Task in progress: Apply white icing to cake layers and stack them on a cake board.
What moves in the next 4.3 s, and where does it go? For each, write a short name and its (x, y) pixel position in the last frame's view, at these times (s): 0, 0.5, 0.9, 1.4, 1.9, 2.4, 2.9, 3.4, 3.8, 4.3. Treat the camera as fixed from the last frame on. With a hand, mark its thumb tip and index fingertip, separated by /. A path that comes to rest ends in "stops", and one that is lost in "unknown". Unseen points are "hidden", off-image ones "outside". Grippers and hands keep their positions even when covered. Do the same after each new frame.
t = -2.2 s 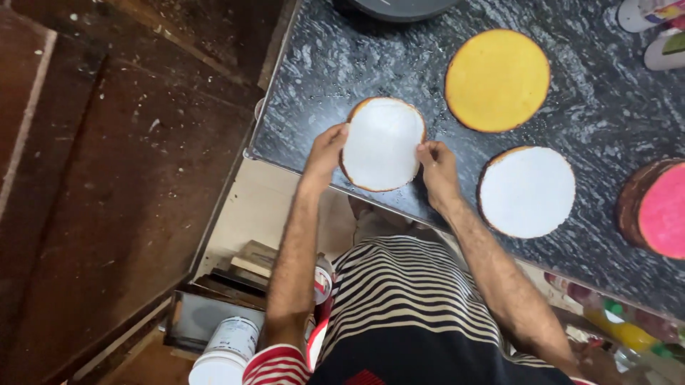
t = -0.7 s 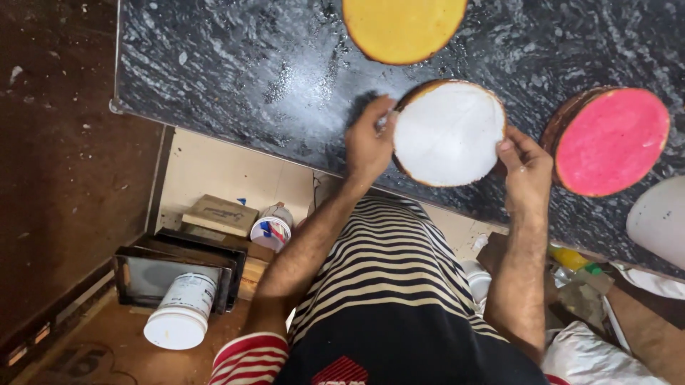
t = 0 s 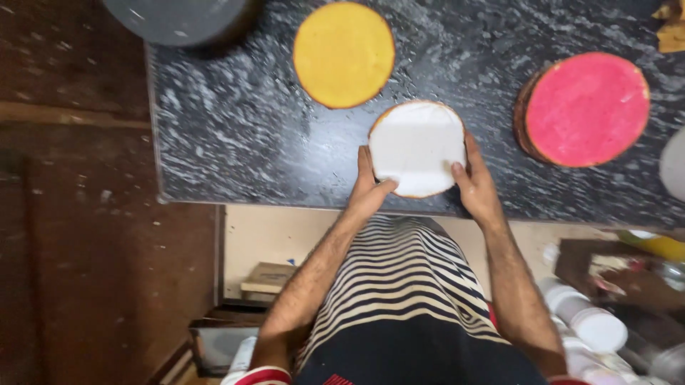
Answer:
yellow cake layer: (344, 55) (348, 61) (345, 63) (366, 58) (336, 49) (343, 55) (422, 162) (417, 152) stops
left hand: (393, 178)/(362, 142) (319, 61)/(276, 54) (329, 52)/(305, 40) (347, 72)/(341, 52) (289, 58)/(314, 38) (309, 70)/(322, 51) (392, 169)/(399, 150) (378, 164)/(361, 147) (394, 157)/(359, 131) (388, 150)/(355, 121)
right hand: (464, 160)/(474, 134) (501, 180)/(502, 167) (539, 209)/(542, 196) (563, 210)/(568, 197) (580, 238)/(586, 224) (551, 222)/(557, 205) (449, 151)/(452, 129) (446, 134)/(456, 113) (443, 114)/(445, 96) (443, 124)/(437, 98)

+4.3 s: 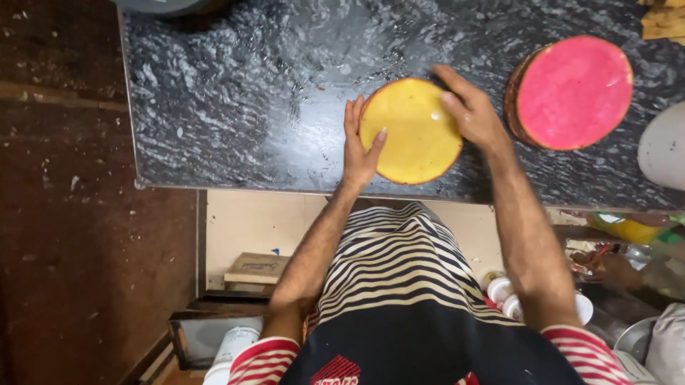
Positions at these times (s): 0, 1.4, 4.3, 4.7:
yellow cake layer: (411, 130) (397, 132) stops
left hand: (382, 131)/(348, 101) (474, 149)/(462, 105) (559, 268)/(557, 255) (497, 228)/(491, 214)
right hand: (438, 103)/(432, 76) (527, 207)/(532, 187) unknown

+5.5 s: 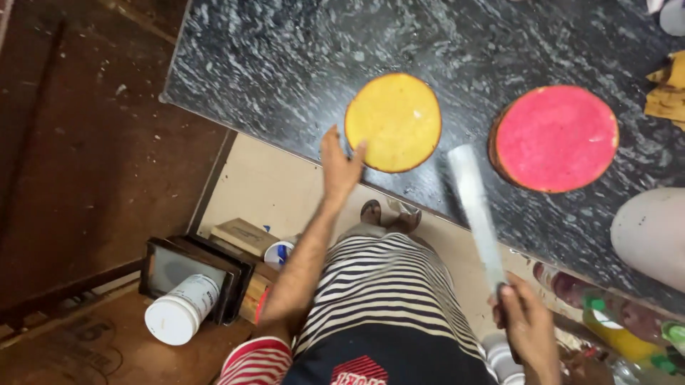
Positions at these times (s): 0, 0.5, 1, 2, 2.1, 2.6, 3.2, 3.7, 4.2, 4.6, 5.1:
yellow cake layer: (393, 122) (391, 118) (315, 86) (247, 92) stops
long knife with wooden handle: (484, 235) (424, 185) (358, 141) (464, 222) (487, 230) (565, 272) (606, 210) stops
dark grey cake turntable: outside outside outside outside outside (389, 29) (390, 59) stops
left hand: (369, 145)/(345, 124) (363, 126)/(336, 124) (290, 108)/(284, 103) outside outside (358, 92)/(341, 78) (367, 187)/(367, 177) (323, 239)/(326, 231) (330, 242)/(333, 235) (329, 246)/(331, 237) (323, 291)/(324, 286)
right hand: (509, 294)/(507, 276) (432, 200)/(434, 179) (365, 154)/(364, 135) (446, 268)/(463, 249) (463, 272)/(486, 254) (529, 309)/(557, 293) (567, 252)/(583, 225) (510, 290)/(519, 269) (531, 274)/(546, 261) (473, 283)/(471, 272) (466, 252)/(465, 244)

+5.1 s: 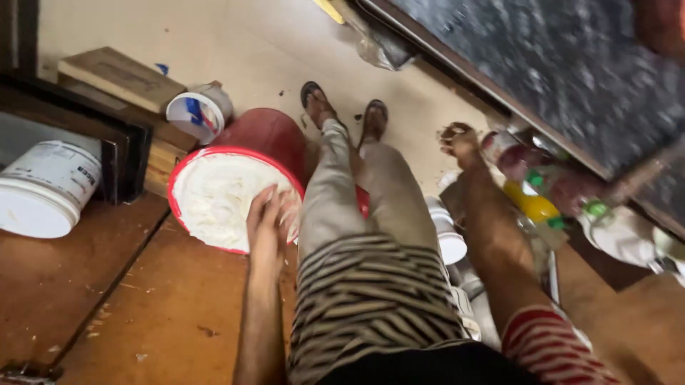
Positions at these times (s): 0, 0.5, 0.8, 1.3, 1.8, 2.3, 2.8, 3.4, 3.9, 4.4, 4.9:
long knife with wooden handle: outside outside outside outside outside (675, 130) (639, 105) (680, 117) outside outside outside
square gold cake board: hidden hidden (438, 108) (434, 244) outside outside outside outside outside outside outside
left hand: (274, 196)/(274, 185) (307, 225)/(303, 220) (317, 240)/(314, 228) (387, 296)/(379, 256) outside outside outside outside unknown
right hand: (454, 130)/(454, 120) (449, 108)/(445, 109) (468, 131)/(467, 134) (531, 289)/(513, 257) (628, 178)/outside (620, 191)/(604, 187) (640, 140)/(674, 118) (679, 156)/outside outside outside outside

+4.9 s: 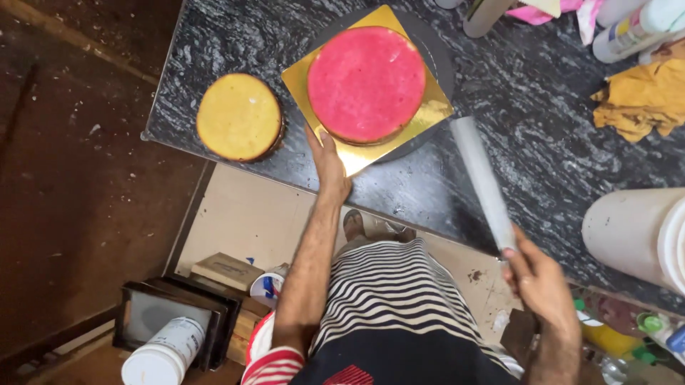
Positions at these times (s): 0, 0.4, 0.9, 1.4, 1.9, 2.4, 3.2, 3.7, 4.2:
long knife with wooden handle: (487, 192) (543, 163) (526, 124) (550, 158) (509, 159) (528, 180) (496, 180) (489, 158) (481, 170)
square gold cake board: (367, 91) (385, 119) (394, 116) (408, 132) (408, 132) (412, 136) (418, 136) stops
pink-topped layer cake: (366, 84) (382, 117) (396, 113) (419, 129) stops
left hand: (321, 132)/(312, 120) (339, 145)/(326, 127) (327, 141)/(321, 137) (392, 126)/(365, 95) (472, 140)/(462, 99) (429, 133)/(401, 88) (471, 130)/(470, 100) stops
right hand: (506, 252)/(507, 225) (491, 232)/(506, 229) (465, 169)/(484, 167) (500, 206)/(514, 202) (486, 233)/(494, 218) (504, 242)/(511, 224) (472, 241)/(483, 218) (467, 212)/(478, 191) (462, 223)/(473, 202)

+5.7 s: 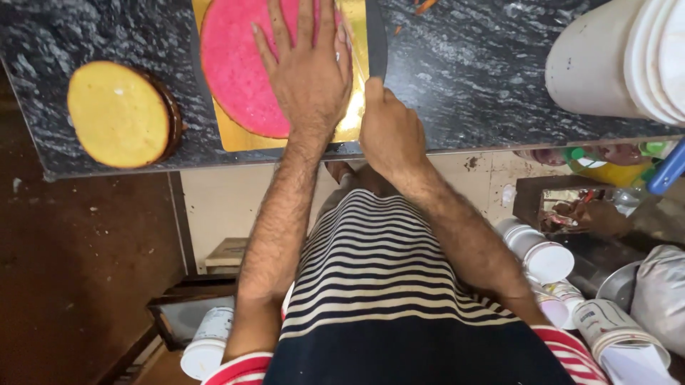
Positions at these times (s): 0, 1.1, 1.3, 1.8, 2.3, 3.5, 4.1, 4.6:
long knife with wooden handle: (358, 53) (367, 98) (367, 98) (359, 72) (365, 76) (391, 63) (351, 45) (357, 72)
left hand: (340, 34)/outside (334, 24)/outside (331, 26)/outside (339, 28)/outside (321, 22)/outside (329, 28)/outside stops
right hand: (376, 115)/(377, 104) (390, 166)/(392, 147) (390, 162)/(389, 143) (382, 133)/(383, 112) (395, 145)/(396, 131) (404, 148)/(406, 129) (374, 110)/(373, 98) (387, 143)/(390, 125)

